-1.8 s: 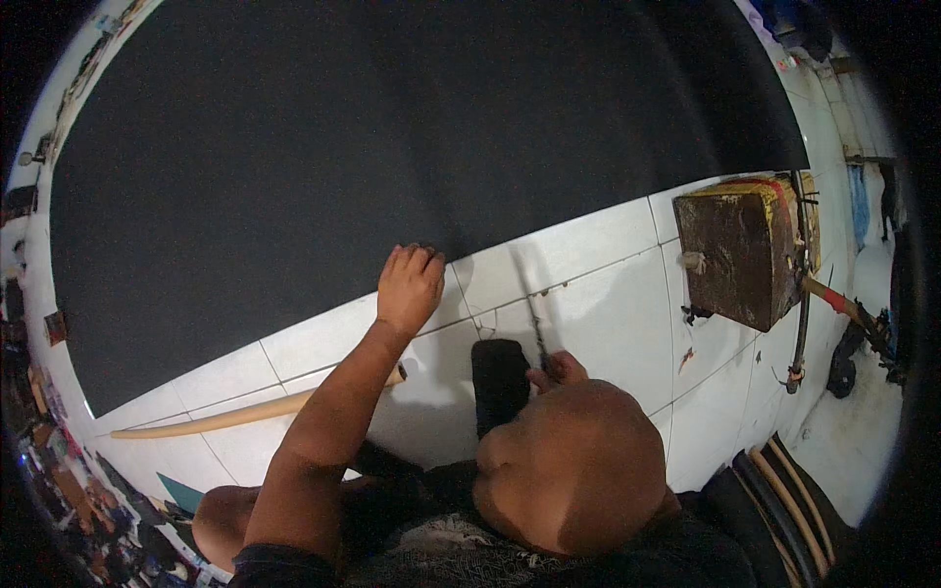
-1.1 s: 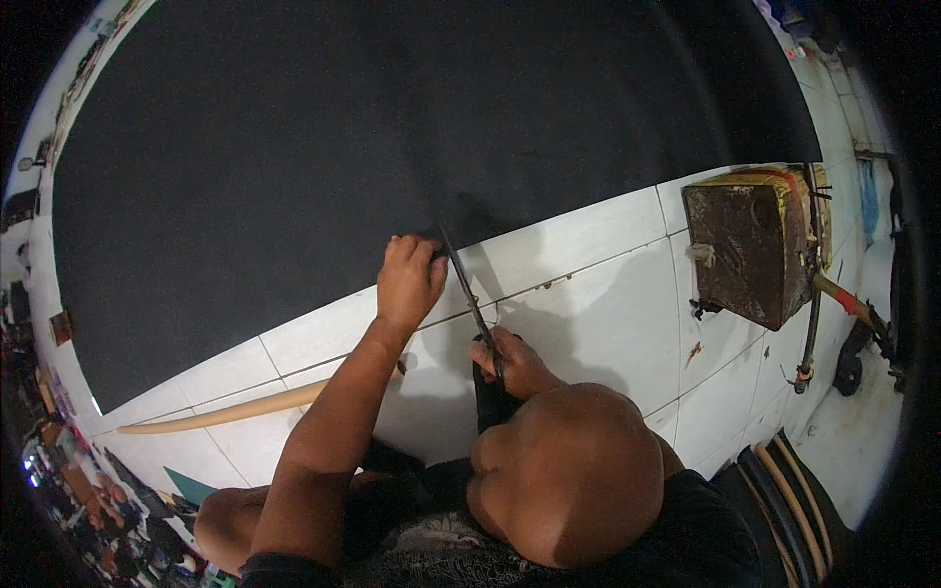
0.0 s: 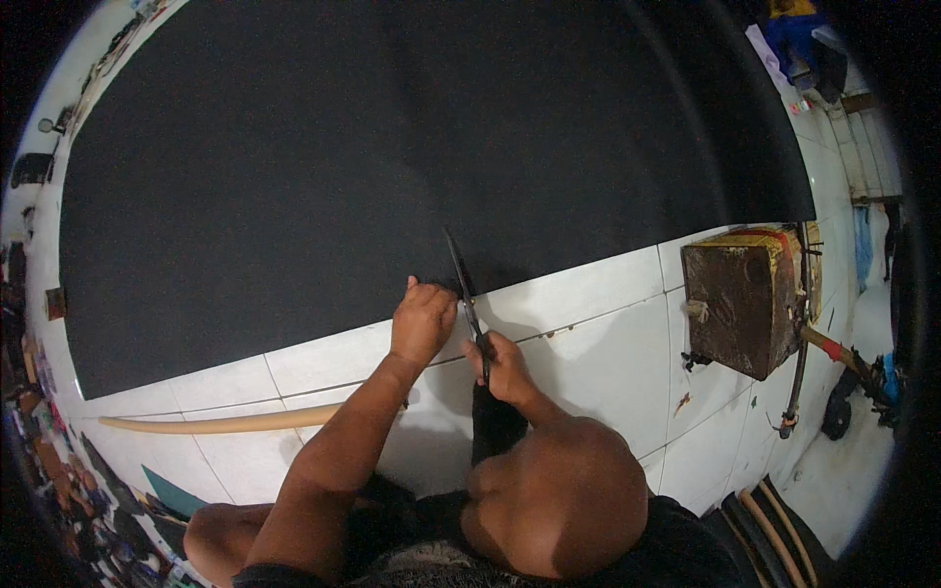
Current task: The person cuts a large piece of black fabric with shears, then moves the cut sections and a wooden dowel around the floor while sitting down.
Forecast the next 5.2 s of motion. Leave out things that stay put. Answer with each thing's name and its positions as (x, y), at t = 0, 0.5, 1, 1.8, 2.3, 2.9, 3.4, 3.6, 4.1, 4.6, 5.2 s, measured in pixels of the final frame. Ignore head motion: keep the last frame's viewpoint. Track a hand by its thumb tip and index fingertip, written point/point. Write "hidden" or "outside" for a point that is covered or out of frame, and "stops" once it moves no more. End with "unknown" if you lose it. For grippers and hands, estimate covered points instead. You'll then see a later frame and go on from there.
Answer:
black-handled shears: (468, 303) (463, 263) (450, 224) (438, 186) (419, 112) (398, 54) (394, 30) (382, 31) (395, 44) outside outside
black fabric sheet with roll: (437, 159) (444, 142) (558, 73) stops
left hand: (450, 307)/(450, 299) (447, 334)/(451, 303) (448, 339)/(451, 302) (473, 346)/(465, 298) (466, 342)/(472, 301) (466, 347)/(469, 303) (456, 255)/(434, 220) (401, 94)/(367, 67) (412, 116)/(381, 89) (418, 122)/(388, 98) (419, 121)/(389, 99)
right hand: (468, 345)/(471, 355) (457, 301)/(469, 317) (440, 255)/(457, 282) (430, 217)/(446, 243) (409, 132)/(424, 163) (386, 67)/(402, 90) (381, 41)/(395, 63) (369, 45)/(385, 67) (382, 57)/(399, 77) outside/(387, 14) outside

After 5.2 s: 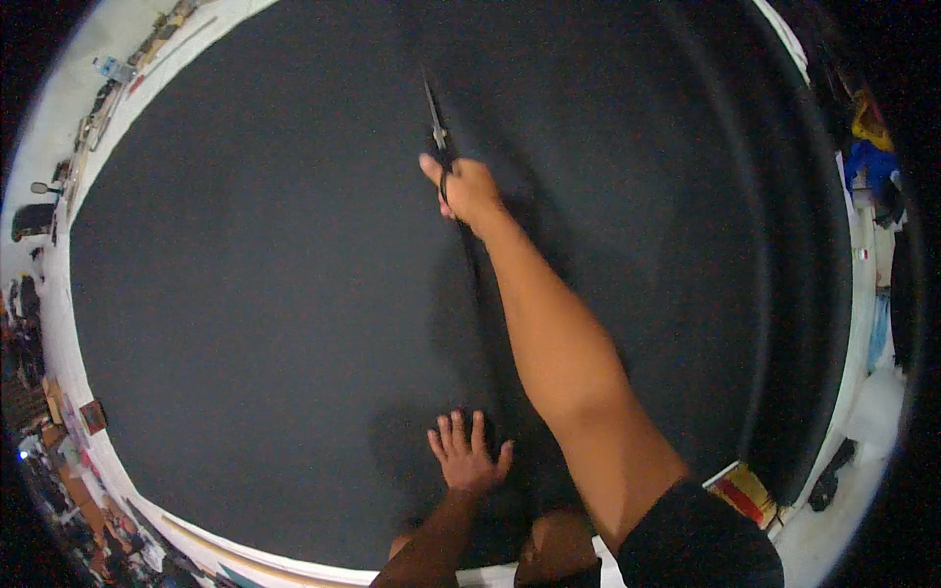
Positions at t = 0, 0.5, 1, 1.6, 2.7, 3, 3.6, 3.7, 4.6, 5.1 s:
black-handled shears: (440, 137) (442, 143) (443, 127) (425, 48) (410, 18) (416, 14) outside outside (596, 343) (598, 288)
left hand: (507, 442)/(476, 416) (415, 147)/(385, 122) unknown
right hand: (418, 161)/(443, 189) (427, 167)/(446, 197) (431, 156)/(444, 182) (411, 62)/(429, 88) (395, 29)/(413, 57) (402, 28)/(422, 50) outside/(406, 13) outside/(404, 5) (570, 361)/(612, 346) (576, 330)/(619, 314)

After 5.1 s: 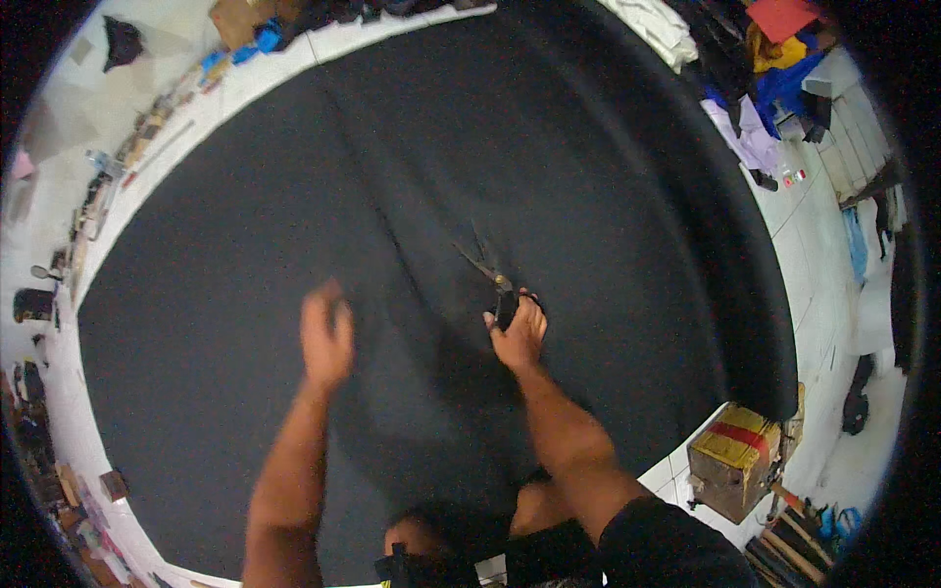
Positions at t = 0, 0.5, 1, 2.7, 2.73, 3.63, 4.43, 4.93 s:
black-handled shears: (497, 279) (627, 530) (606, 540) hidden hidden hidden (598, 564) (598, 564)
black fabric sheet with roll: (581, 243) (581, 243) (581, 243) (788, 133) (789, 126) outside hidden hidden
left hand: (343, 311)/(334, 292) outside (369, 576)/(359, 570) unknown
right hand: (491, 316)/(522, 293) (600, 517)/(613, 506) (583, 529)/(587, 526) (800, 549)/(799, 515) (799, 562)/(798, 531) (850, 290)/(804, 301) unknown

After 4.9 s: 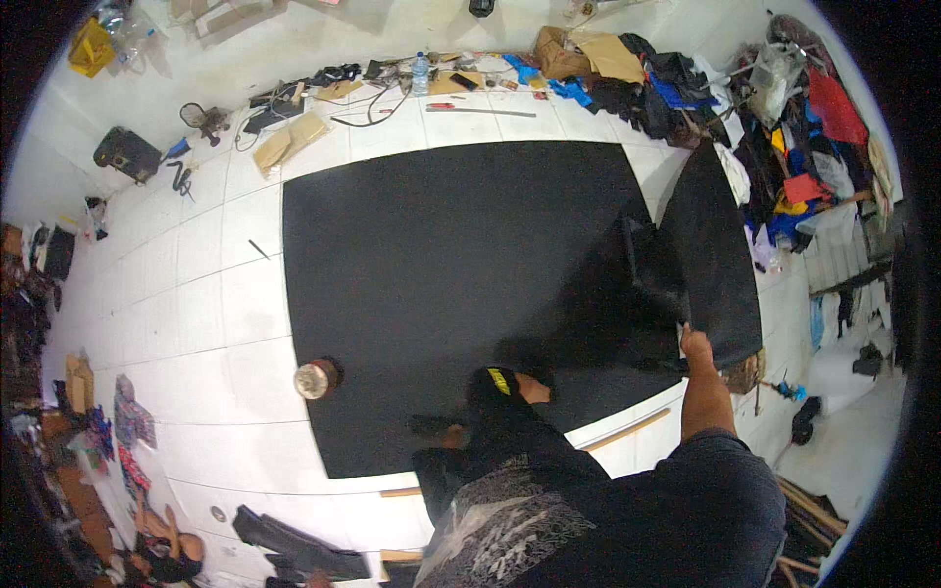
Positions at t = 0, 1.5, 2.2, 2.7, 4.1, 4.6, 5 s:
black fabric sheet with roll: (701, 265) (481, 357) (425, 360) (477, 348) (441, 293) (437, 297) (452, 330)
left hand: (318, 555)/(310, 552) (165, 324)/(170, 319) (275, 293)/(285, 284) (346, 304)/(355, 308) (299, 223)/(303, 226) (293, 230)/(296, 230) (308, 270)/(303, 274)
right hand: (675, 320)/(682, 338) (214, 436)/(221, 446) (313, 462)/(320, 464) (336, 455)/(343, 455) (335, 465)/(339, 465) (333, 450)/(338, 447) (336, 449)/(342, 449)

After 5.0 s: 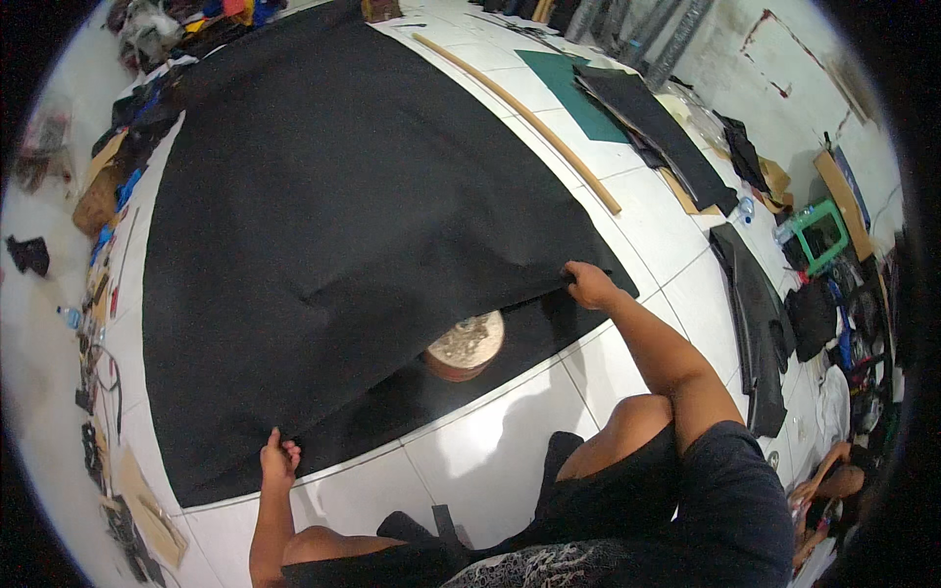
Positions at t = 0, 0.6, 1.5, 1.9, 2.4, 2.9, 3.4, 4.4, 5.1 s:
black fabric sheet with roll: (346, 220) (337, 231) (362, 254) (362, 251) (371, 242) (371, 251) (363, 248) (374, 256) (381, 307)
round cement-filled can weight: (463, 345) (450, 350) (507, 458) (514, 465) stops
left hand: (270, 428)/(281, 440) (291, 418)/(308, 433) (299, 423)/(312, 433) (275, 427)/(284, 433) (271, 454)/(277, 457) (269, 471)/(278, 471) (264, 471)/(272, 476) (276, 473)/(282, 471) (274, 475)/(281, 478)
right hand: (571, 283)/(564, 273) (464, 350)/(474, 324) (517, 473)/(508, 449) (547, 298)/(567, 304) (615, 274)/(615, 286) (620, 291)/(621, 307) (618, 292)/(625, 304) (622, 288)/(628, 292) (621, 285)/(629, 289)

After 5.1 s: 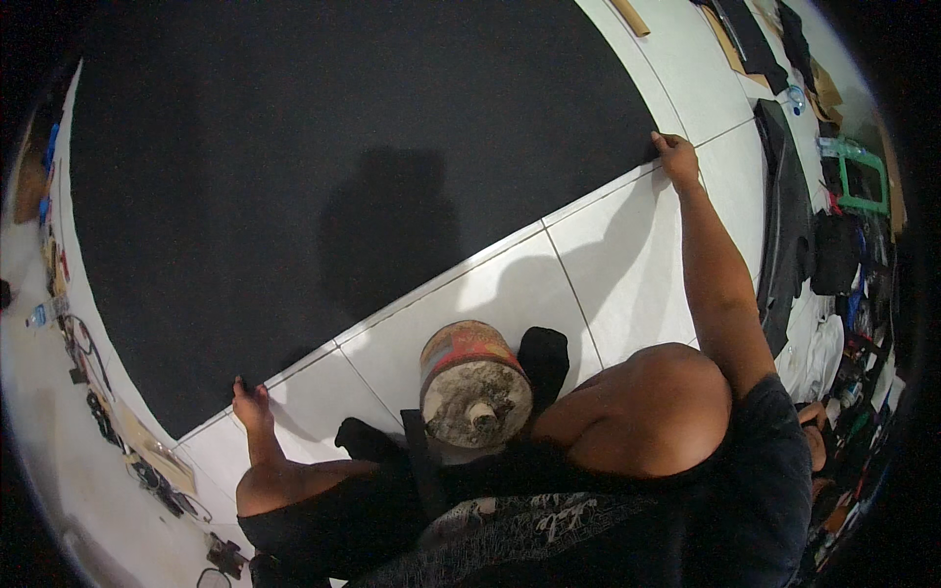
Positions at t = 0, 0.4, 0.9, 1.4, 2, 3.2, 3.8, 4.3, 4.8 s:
black fabric sheet with roll: (331, 140) (319, 160) (265, 212) (221, 247) (200, 140) stops
round cement-filled can weight: (475, 390) (475, 390) (475, 390) (475, 390) (475, 390) (467, 398) (440, 385) (345, 257) (344, 242)
left hand: (235, 381)/(243, 379) (238, 371)/(248, 375) (215, 390)/(229, 392) (227, 394)/(229, 403) (303, 356)/(292, 339) (305, 358)/(292, 332) (304, 352)/(291, 322) (307, 364)/(291, 330) (245, 372)/(244, 349)
right hand: (648, 131)/(657, 137) (548, 198)/(546, 172) (530, 232)/(510, 217) (533, 228)/(514, 214) (518, 223)/(513, 213) (478, 377)/(451, 349) (469, 392)/(468, 362) (370, 269)/(383, 240) (546, 331)/(562, 267)

